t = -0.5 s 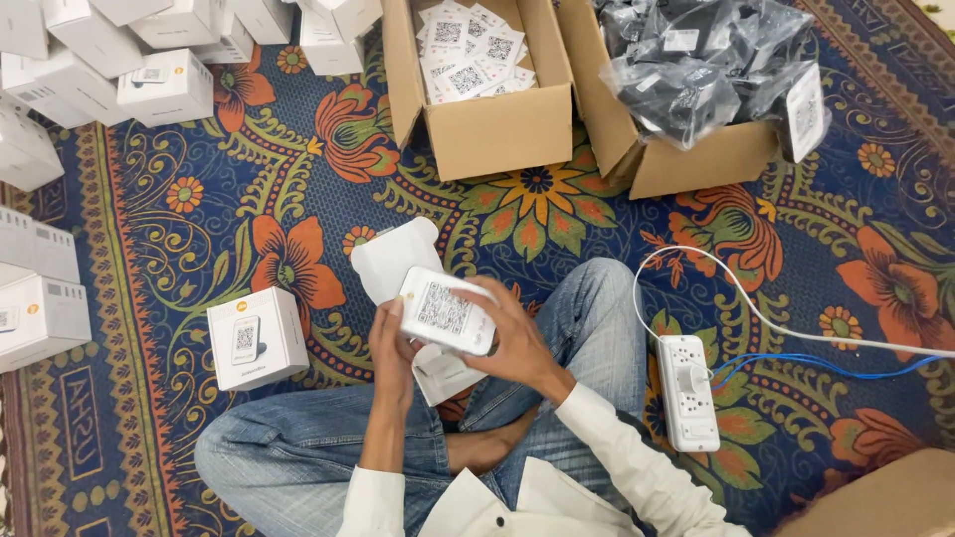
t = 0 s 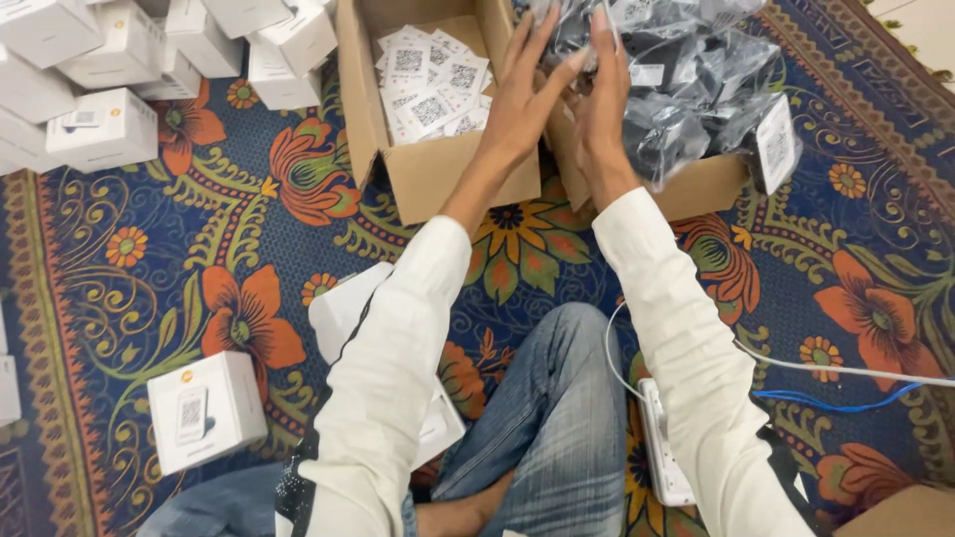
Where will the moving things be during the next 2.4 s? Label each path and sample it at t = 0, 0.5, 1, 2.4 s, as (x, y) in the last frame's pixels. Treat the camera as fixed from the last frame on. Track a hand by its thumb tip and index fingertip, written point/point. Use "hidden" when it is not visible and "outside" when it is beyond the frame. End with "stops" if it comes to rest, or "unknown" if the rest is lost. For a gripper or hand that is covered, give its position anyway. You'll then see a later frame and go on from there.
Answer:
plastic-wrapped QR code device: (569, 33) outside stops
white product box with flip lid: (425, 406) (425, 406) (425, 406) (406, 388)
left hand: (576, 68)/(555, 7) (616, 11)/outside (422, 230)/(424, 207) (377, 395)/(341, 362)
right hand: (598, 37)/(591, 14) (611, 24)/outside (481, 217)/(480, 199) (413, 373)/(412, 327)

